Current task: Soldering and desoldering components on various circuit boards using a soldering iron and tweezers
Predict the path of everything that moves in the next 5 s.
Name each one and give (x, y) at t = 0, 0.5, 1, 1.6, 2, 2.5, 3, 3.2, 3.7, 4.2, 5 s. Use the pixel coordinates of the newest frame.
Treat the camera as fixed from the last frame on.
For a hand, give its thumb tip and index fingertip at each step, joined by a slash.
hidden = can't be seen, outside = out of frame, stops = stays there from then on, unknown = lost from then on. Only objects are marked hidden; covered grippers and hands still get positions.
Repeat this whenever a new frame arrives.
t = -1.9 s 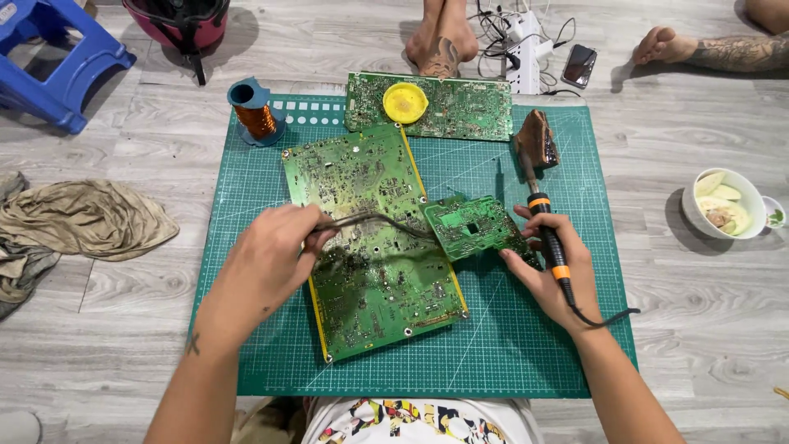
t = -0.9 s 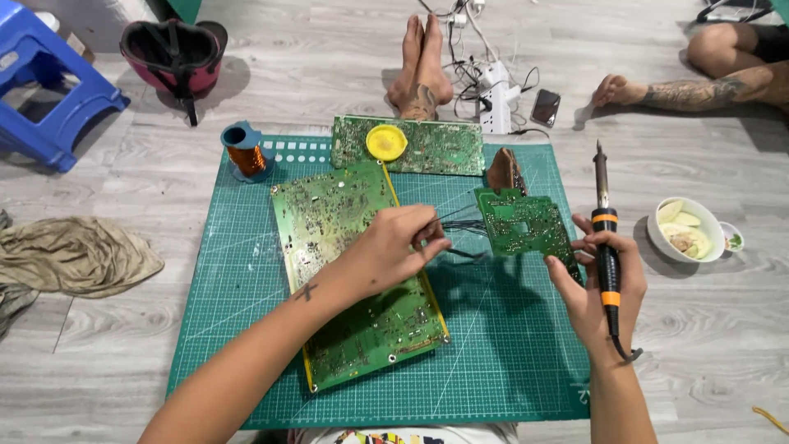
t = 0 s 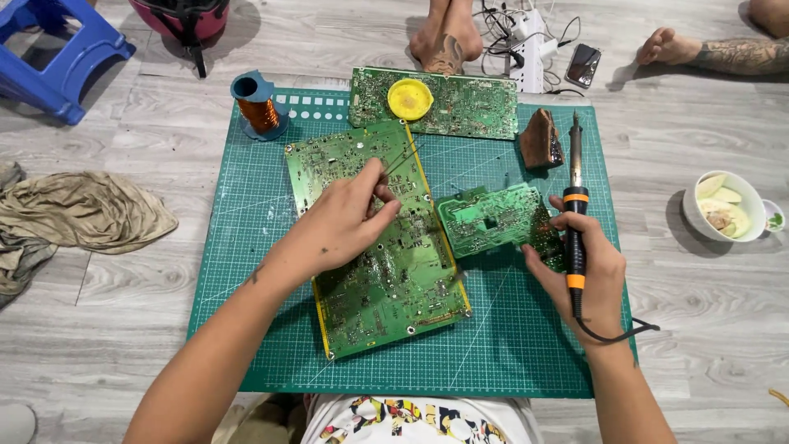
large green circuit board with yellow edges: (376, 244) (376, 244) (376, 244) (376, 244) (377, 240) (383, 245) (387, 280) (387, 290) (407, 304) stops
small green circuit board with black wires: (496, 221) (473, 221) (474, 225) (475, 222) (475, 222) (482, 223) (495, 205) (512, 174) (480, 172) (454, 201) (453, 209)
black and orange soldering iron: (576, 210) (536, 212) (530, 220) (534, 217) (528, 219) (540, 215) (570, 198) (598, 165) (554, 155) (519, 176) (517, 183)
metal tweezers: (394, 166) (425, 202) (445, 211) (355, 136) (331, 130) (324, 139) (271, 219) (256, 249) (273, 220) (389, 158) (358, 131)
left hand: (391, 204)/(388, 194) (423, 247)/(411, 204) (437, 259)/(429, 211) (363, 170)/(342, 156) (344, 154)/(319, 155) (327, 172)/(305, 169) (270, 273)/(264, 238) (267, 308)/(253, 266) (309, 262)/(288, 247) (394, 181)/(392, 177) (390, 168)/(369, 153)
right hand: (519, 245)/(550, 223) (496, 247)/(513, 223) (487, 253)/(506, 228) (494, 251)/(511, 229) (495, 251)/(507, 229) (508, 249)/(515, 227) (530, 224)/(543, 208) (552, 202)/(574, 183) (519, 188)/(532, 172) (492, 208)/(503, 198) (491, 213)/(504, 207)

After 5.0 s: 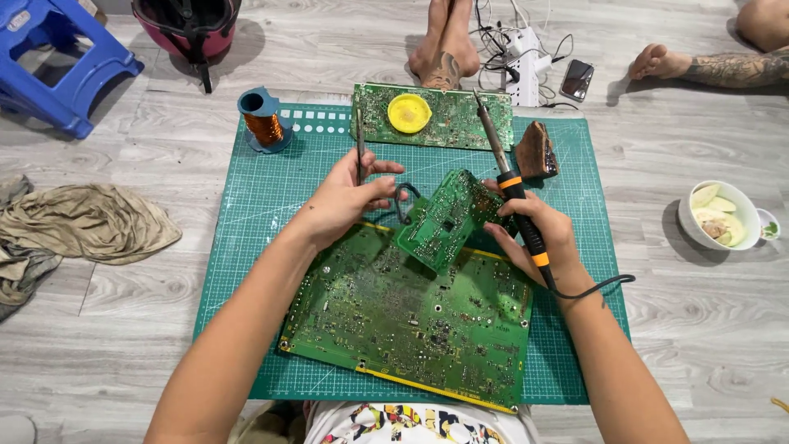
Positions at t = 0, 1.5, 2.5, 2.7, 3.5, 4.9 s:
black and orange soldering iron: (514, 192) (572, 195) (593, 189) (591, 191) (607, 186) (602, 186)
metal tweezers: (360, 146) (363, 197) (381, 237) (384, 230) (383, 125) (383, 106)
left hand: (392, 180)/(371, 166) (385, 190)/(361, 220) (390, 238)/(367, 237) (390, 237)/(371, 232) (368, 130)/(362, 129) (371, 105)/(360, 100)
right hand: (490, 222)/(502, 216) (600, 198)/(570, 168) (624, 176)/(591, 168) (612, 178)/(589, 168) (630, 178)/(609, 166) (619, 179)/(605, 168)

